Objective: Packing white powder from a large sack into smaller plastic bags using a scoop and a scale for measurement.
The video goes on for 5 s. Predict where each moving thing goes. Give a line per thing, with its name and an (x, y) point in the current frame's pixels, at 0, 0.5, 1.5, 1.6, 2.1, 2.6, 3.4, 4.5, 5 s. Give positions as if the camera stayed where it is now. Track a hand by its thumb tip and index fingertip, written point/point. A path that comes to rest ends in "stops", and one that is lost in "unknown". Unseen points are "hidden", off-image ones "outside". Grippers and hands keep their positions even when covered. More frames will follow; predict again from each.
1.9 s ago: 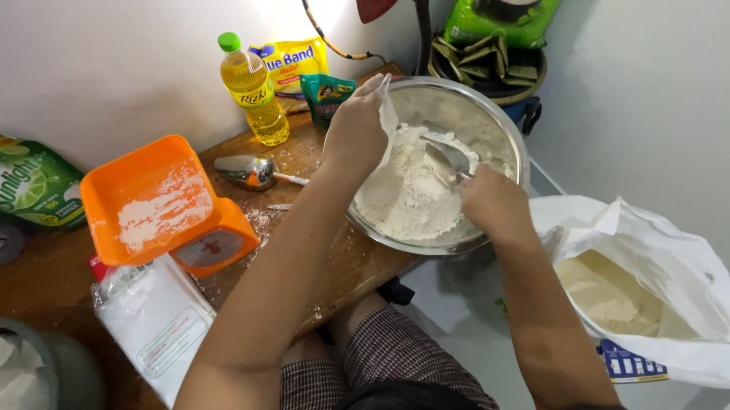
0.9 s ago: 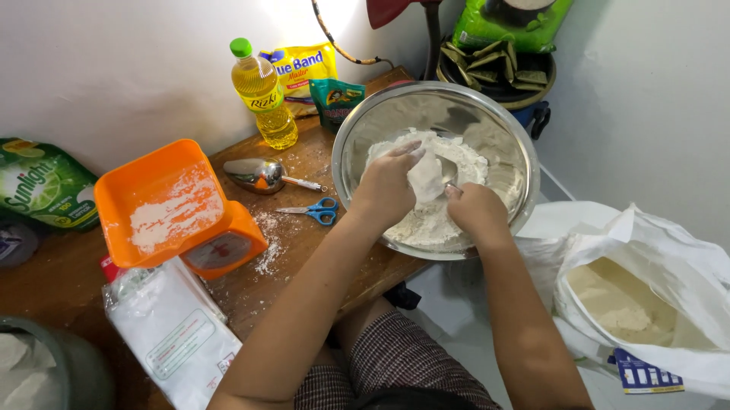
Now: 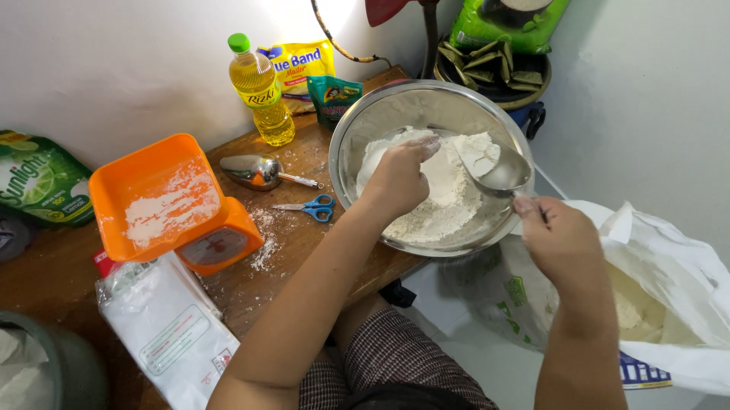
large metal scoop: (500, 171) (497, 202) (454, 176) (442, 167) (430, 156) (455, 162) (432, 187) stops
small clear plastic bag: (422, 165) (424, 169) (425, 170) (422, 162) (407, 151) (414, 154) (413, 157) (396, 156) (378, 170)
left hand: (410, 175)/(436, 143) (412, 191)/(444, 156) (423, 194)/(441, 159) (418, 190)/(431, 156) (402, 176)/(405, 133) (400, 177)/(406, 134) (398, 180)/(406, 134) (364, 121)/(397, 100) (337, 168)/(339, 116)
right hand: (522, 199)/(526, 236) (537, 234)/(524, 243) (478, 187)/(495, 200) (455, 167)/(479, 178) (464, 158)/(486, 173) (465, 188)/(478, 199) (460, 167)/(425, 146) (435, 140)/(431, 145) (406, 155)/(415, 156)

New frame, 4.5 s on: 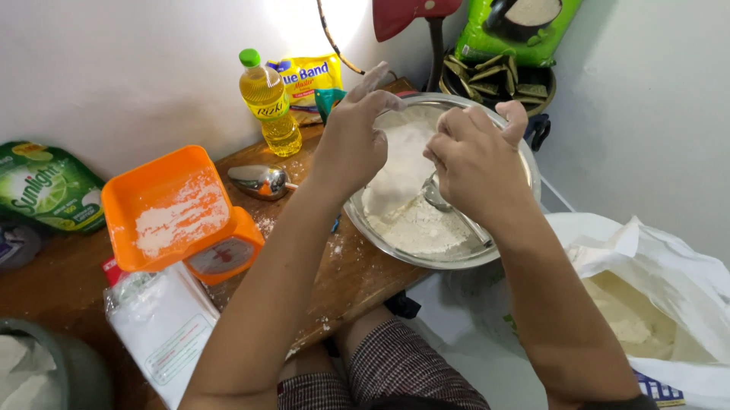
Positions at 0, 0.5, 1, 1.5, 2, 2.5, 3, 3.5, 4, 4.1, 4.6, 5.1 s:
small clear plastic bag: (399, 169) (381, 182) (384, 177) (388, 180) (407, 174) (407, 178) (406, 179) (406, 180) (270, 112) (221, 106) (96, 147) (140, 165)
left hand: (368, 134)/(401, 113) (341, 179)/(343, 128) (378, 197)/(364, 185) (377, 200)/(368, 192) (382, 185)/(375, 185) (381, 185)/(374, 184) (380, 184)/(372, 185) (378, 184)/(371, 185) (226, 119)/(226, 120) (159, 119)/(170, 121) (45, 161)/(51, 164) (104, 171)/(98, 175)
right hand: (438, 153)/(434, 158) (409, 168)/(419, 169) (418, 190)/(414, 159) (412, 175)/(414, 177) (436, 167)/(430, 176) (431, 174)/(434, 179) (438, 171)/(437, 171) (442, 162)/(441, 168) (306, 61)/(314, 68) (251, 49)/(262, 57) (125, 90)/(130, 94) (144, 116)/(152, 121)

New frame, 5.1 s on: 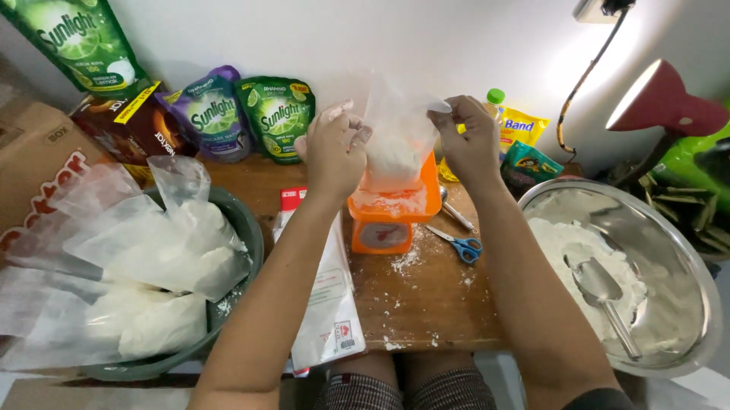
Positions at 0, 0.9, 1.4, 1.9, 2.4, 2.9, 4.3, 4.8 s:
small clear plastic bag: (397, 139) (395, 146) (395, 146) (395, 146) (395, 146) (395, 146) (399, 148) (557, 186)
left hand: (370, 132)/(362, 132) (373, 150)/(354, 125) (372, 153)/(355, 127) (371, 152)/(354, 128) (372, 154)/(353, 129) (374, 154)/(354, 129) (368, 145)/(374, 138) (512, 176)/(519, 175)
right hand: (433, 108)/(434, 114) (421, 159)/(447, 127) (420, 158)/(445, 128) (421, 158)/(444, 129) (419, 159)/(442, 130) (418, 162)/(442, 132) (421, 137)/(426, 148) (596, 186)/(597, 194)

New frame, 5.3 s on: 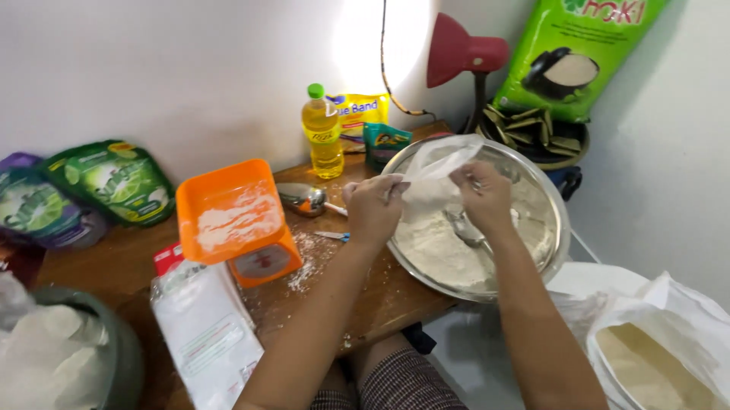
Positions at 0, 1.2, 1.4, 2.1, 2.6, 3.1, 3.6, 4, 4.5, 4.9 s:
large metal scoop: (468, 229) (472, 225) (473, 222) (481, 252) (484, 242) (535, 239) (503, 227) (475, 208) (469, 205) (536, 211)
small clear plastic bag: (433, 180) (437, 177) (437, 175) (440, 205) (437, 204) (446, 204) (442, 204) (444, 209) (438, 204) (444, 204)
left hand: (401, 188)/(404, 180) (433, 169)/(428, 166) (424, 177)/(433, 167) (426, 226)/(449, 194) (422, 213)/(444, 197) (437, 218)/(455, 194) (433, 224)/(444, 186) (437, 226)/(448, 184) (429, 218)/(442, 179) (429, 217)/(429, 175)
right hand: (453, 172)/(458, 173) (489, 248)/(492, 255) (490, 242)/(493, 250) (499, 261)/(505, 260) (509, 259)/(515, 255) (572, 270)/(584, 303) (541, 246)/(536, 259) (503, 212)/(513, 212) (486, 198)/(500, 211) (564, 241)/(576, 240)

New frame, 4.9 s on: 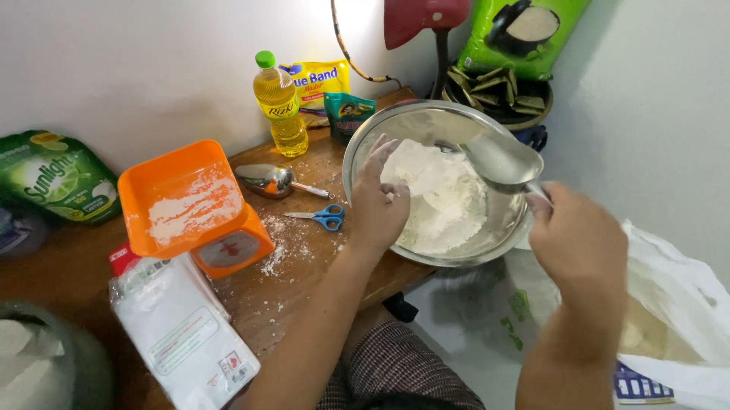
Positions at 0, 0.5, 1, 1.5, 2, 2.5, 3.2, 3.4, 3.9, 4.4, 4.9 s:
large metal scoop: (504, 165) (440, 197) (460, 204) stops
small clear plastic bag: (413, 171) (408, 171) (416, 170) (410, 162) (416, 166) (427, 171) (424, 173) (426, 175) (442, 165) (434, 163) (434, 163)
left hand: (398, 185)/(395, 140) (383, 195)/(382, 171) (399, 209)/(393, 174) (385, 170)/(380, 170) (393, 164)/(387, 166) (401, 166)/(392, 169) (398, 166)/(391, 168) (400, 168)/(394, 168) (406, 237)/(412, 203) (403, 237)/(401, 205) (426, 168)/(390, 132)
right hand: (534, 198)/(545, 196) (462, 214)/(472, 218) (446, 193)/(452, 158) (433, 149)/(432, 151) (448, 150)/(442, 153) (444, 169)/(445, 170) (455, 166)/(452, 162) (455, 161)/(455, 156) (467, 136)/(466, 130) (457, 133)/(457, 128) (455, 134)/(454, 135)

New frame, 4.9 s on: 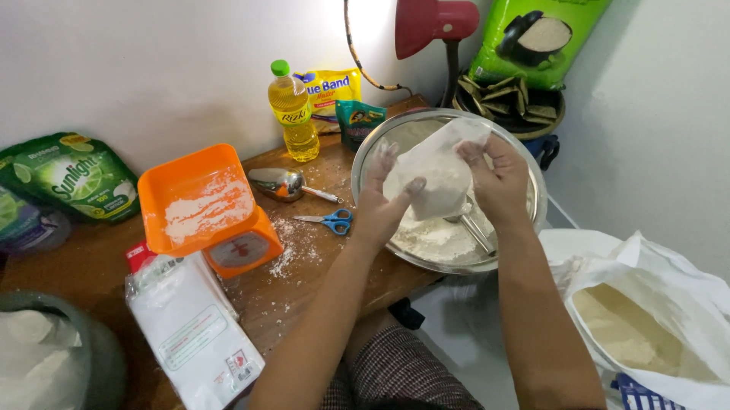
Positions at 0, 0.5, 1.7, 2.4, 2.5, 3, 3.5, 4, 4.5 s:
small clear plastic bag: (436, 172) (452, 170) (440, 175) (433, 180) (427, 170) (271, 116) (145, 135) (157, 144) (165, 167)
left hand: (428, 176)/(394, 141) (429, 159)/(435, 148) (413, 166)/(421, 150) (397, 171)/(405, 159) (386, 164)/(394, 149) (204, 105)/(217, 87) (76, 130)/(85, 111) (92, 140)/(105, 126) (109, 155)/(111, 147)
right hand: (456, 144)/(456, 145) (499, 176)/(498, 154) (470, 165)/(469, 164) (467, 160)/(470, 167) (462, 147)/(470, 157) (309, 74)/(317, 81) (167, 87)/(171, 90) (170, 97)/(175, 100) (182, 138)/(195, 126)

